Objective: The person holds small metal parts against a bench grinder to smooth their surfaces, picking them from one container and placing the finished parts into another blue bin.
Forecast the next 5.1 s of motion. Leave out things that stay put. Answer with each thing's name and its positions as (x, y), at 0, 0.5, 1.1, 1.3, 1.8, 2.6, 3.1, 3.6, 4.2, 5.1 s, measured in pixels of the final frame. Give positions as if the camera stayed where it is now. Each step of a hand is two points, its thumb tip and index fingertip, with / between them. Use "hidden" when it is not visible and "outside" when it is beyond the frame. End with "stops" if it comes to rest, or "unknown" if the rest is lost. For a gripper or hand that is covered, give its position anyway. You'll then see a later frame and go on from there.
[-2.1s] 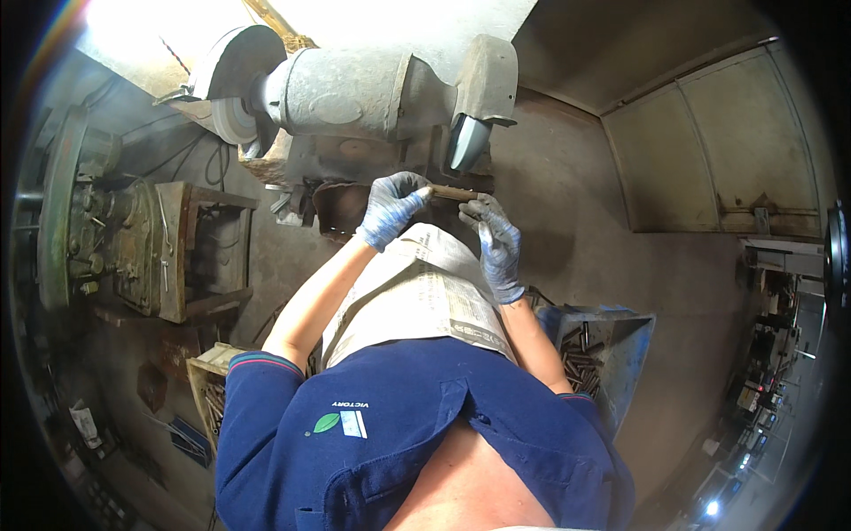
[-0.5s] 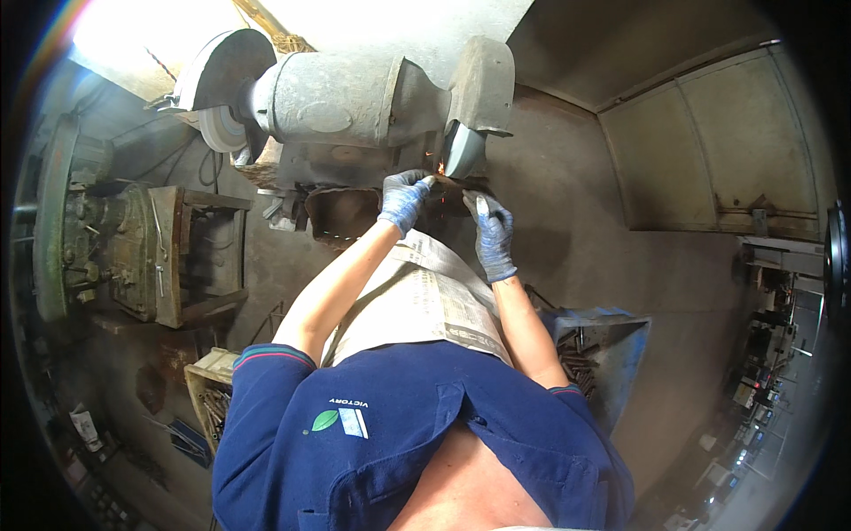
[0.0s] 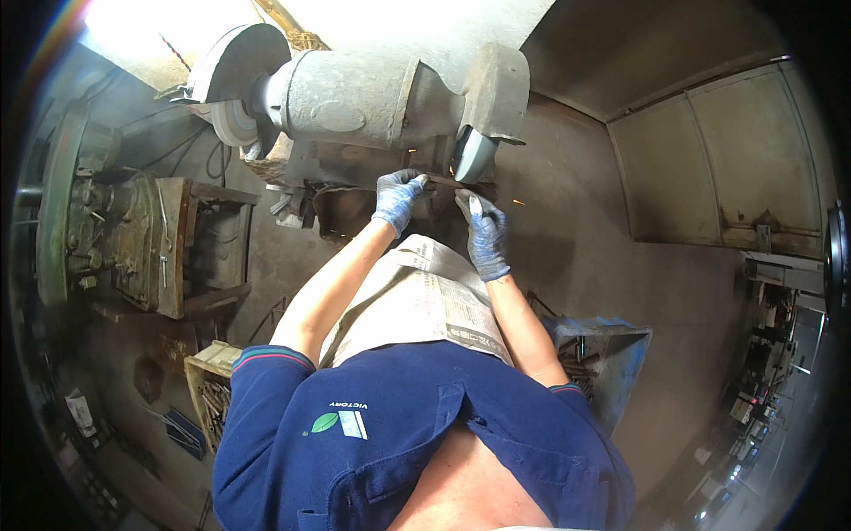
small metal tube with holes: (448, 183) (452, 206) (464, 194) (471, 188) (448, 181) (469, 257) (560, 326) hidden hidden hidden
left hand: (426, 177)/(430, 178) (418, 208)/(421, 201) (443, 191)/(447, 192) (449, 183)/(454, 182) (427, 172)/(431, 175) (435, 248)/(444, 237) (448, 262)/(451, 255) (413, 249)/(413, 245) (226, 352)/(225, 347) (258, 420)/(252, 418)
right hand: (473, 200)/(462, 194) (469, 243)/(471, 218) (484, 215)/(482, 205) (493, 208)/(487, 200) (471, 202)/(465, 193) (462, 315)/(485, 282) (528, 353)/(560, 341) (500, 330)/(517, 318) (445, 297)/(439, 292) (406, 287)/(402, 282)

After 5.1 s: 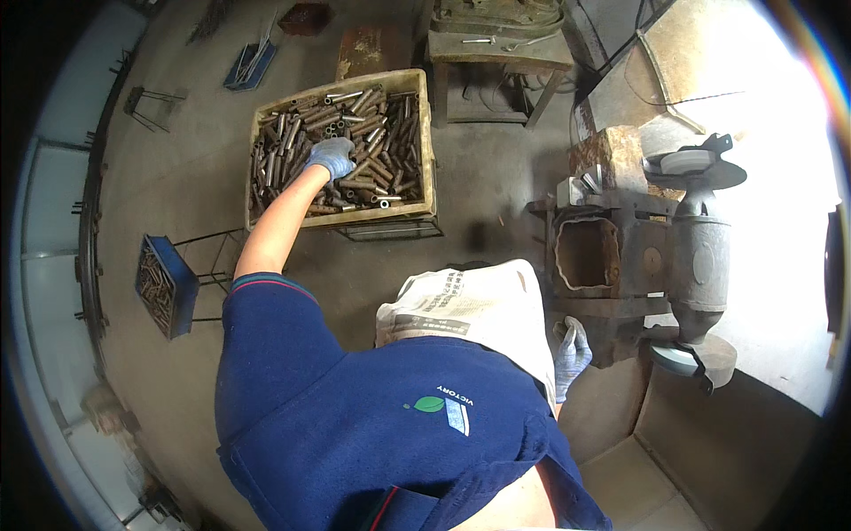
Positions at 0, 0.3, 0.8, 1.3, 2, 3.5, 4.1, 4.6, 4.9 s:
small metal tube with holes: hidden hidden (547, 235) (627, 339) (629, 353) (641, 355) (638, 339) (632, 349) (638, 331)
left hand: (352, 162)/(349, 154) (342, 158)/(345, 153) (549, 208)/(553, 209) (620, 314)/(614, 324) (635, 330)/(627, 338) (642, 335)/(641, 336) (639, 323)/(639, 326) (638, 334)/(637, 336) (641, 314)/(639, 317)
right hand: (572, 326)/(568, 319) (569, 329)/(567, 322) (573, 296)/(576, 277) (623, 369)/(626, 340) (614, 367)/(624, 366) (626, 373)/(635, 368) (626, 362)/(631, 356) (623, 372)/(624, 364) (628, 351)/(633, 348)

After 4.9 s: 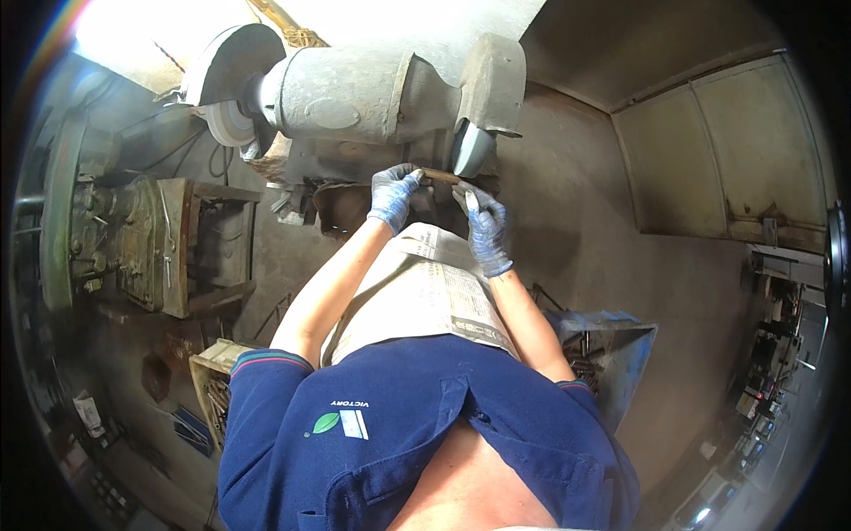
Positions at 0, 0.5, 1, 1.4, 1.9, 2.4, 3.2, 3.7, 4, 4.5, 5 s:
small metal tube with holes: (441, 177) (445, 210) (448, 214) (451, 214) (454, 195) (463, 183) (443, 211) (457, 196) (464, 185) (450, 178) (472, 183)
left hand: (421, 170)/(425, 173) (411, 209)/(417, 202) (414, 208)/(420, 203) (416, 206)/(422, 203) (427, 193)/(431, 191) (444, 172)/(449, 174) (422, 189)/(421, 199) (429, 194)/(432, 188) (441, 182)/(444, 183) (428, 169)/(431, 172) (448, 172)/(454, 174)
right hand: (464, 195)/(461, 187) (457, 256)/(469, 224) (458, 274)/(470, 232) (462, 270)/(473, 231) (483, 221)/(476, 208) (496, 198)/(485, 191) (451, 261)/(458, 227) (483, 223)/(478, 207) (487, 209)/(483, 197) (475, 199)/(469, 189) (502, 197)/(487, 197)

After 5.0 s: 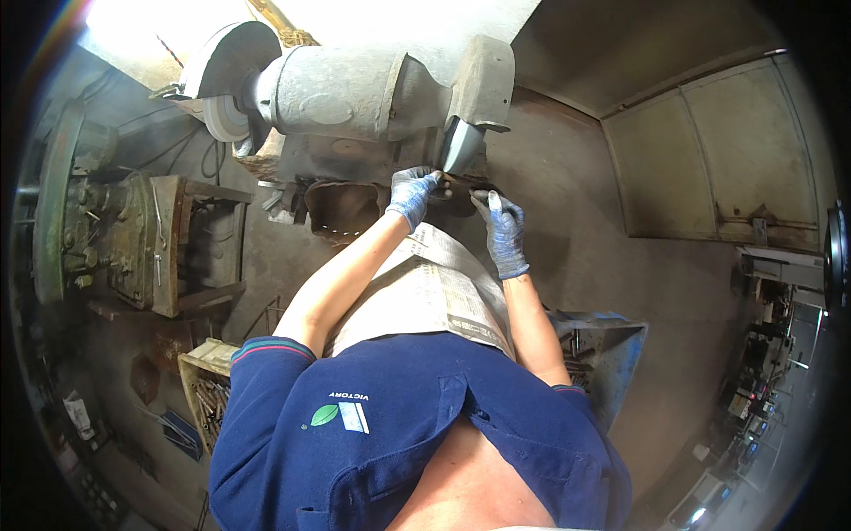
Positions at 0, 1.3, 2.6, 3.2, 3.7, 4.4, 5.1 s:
small metal tube with holes: (463, 182) (445, 196) (437, 207) (556, 335) hidden hidden hidden
left hand: (439, 171)/(444, 174) (413, 192)/(418, 187) (409, 204)/(413, 199) (422, 233)/(425, 229) (337, 268)/(336, 260) (223, 408)/(218, 405) (211, 388)/(204, 386)
right hand: (492, 195)/(477, 196) (460, 236)/(465, 210) (454, 242)/(455, 220) (538, 361)/(559, 349) (459, 280)/(455, 271) (413, 264)/(412, 260) (423, 274)/(419, 268)

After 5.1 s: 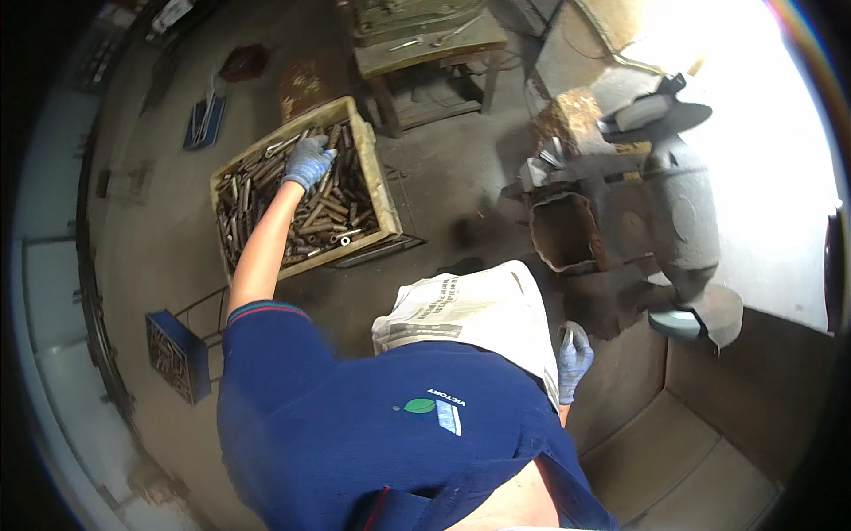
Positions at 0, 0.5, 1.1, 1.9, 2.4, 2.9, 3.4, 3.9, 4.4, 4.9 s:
small metal tube with holes: (332, 139) (607, 301) (629, 330) (636, 322) (636, 316) (633, 321) (633, 300) (638, 324) (642, 334) (639, 323)
left hand: (329, 148)/(324, 138) (608, 301)/(606, 296) (622, 304)/(623, 302) (634, 303)/(635, 303) (635, 300)/(634, 301) (636, 306)/(635, 307) (633, 285)/(631, 287) (633, 296)/(631, 298) (644, 306)/(638, 307) (635, 302)/(636, 302)
right hand: (567, 331)/(567, 325) (593, 328)/(608, 316) (617, 353)/(627, 349) (623, 348)/(632, 340) (628, 343)/(634, 334) (625, 342)/(629, 337) (625, 322)/(630, 316) (617, 349)/(638, 345) (615, 359)/(638, 352) (621, 348)/(636, 342)

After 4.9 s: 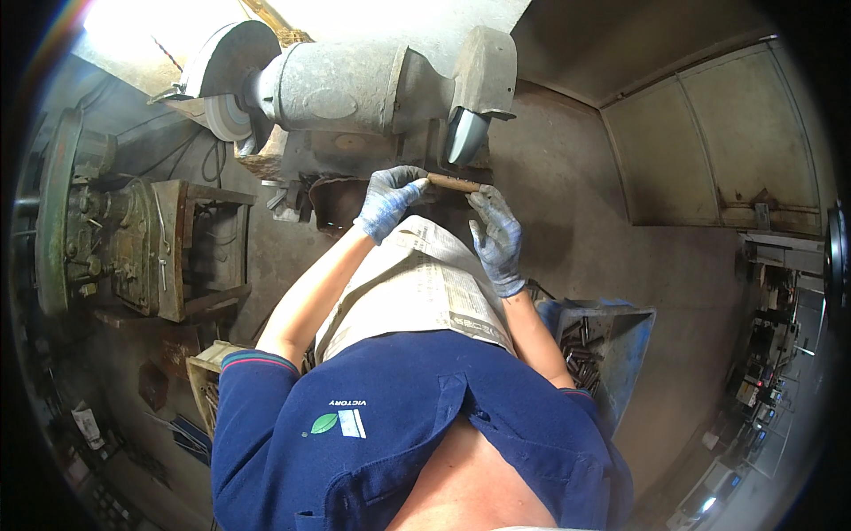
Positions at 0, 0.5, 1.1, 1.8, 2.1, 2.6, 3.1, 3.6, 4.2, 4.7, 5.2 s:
small metal tube with holes: (453, 183) (466, 177) (438, 167) (446, 169) (435, 166) (442, 192) (450, 217) (561, 317) hidden hidden hidden
left hand: (426, 182)/(430, 176) (444, 173)/(447, 170) (419, 165)/(422, 163) (425, 162)/(428, 165) (412, 159)/(415, 161) (412, 194)/(415, 188) (417, 219)/(420, 206) (417, 232)/(421, 224) (305, 286)/(303, 280) (240, 409)/(235, 406) (239, 399)/(232, 395)
right hand: (471, 218)/(473, 197) (484, 203)/(485, 189) (458, 188)/(457, 179) (467, 187)/(462, 181) (459, 186)/(450, 181) (455, 237)/(465, 206) (456, 277)/(472, 238) (549, 346)/(566, 334) (463, 273)/(460, 267) (431, 248)/(427, 241) (444, 257)/(440, 250)

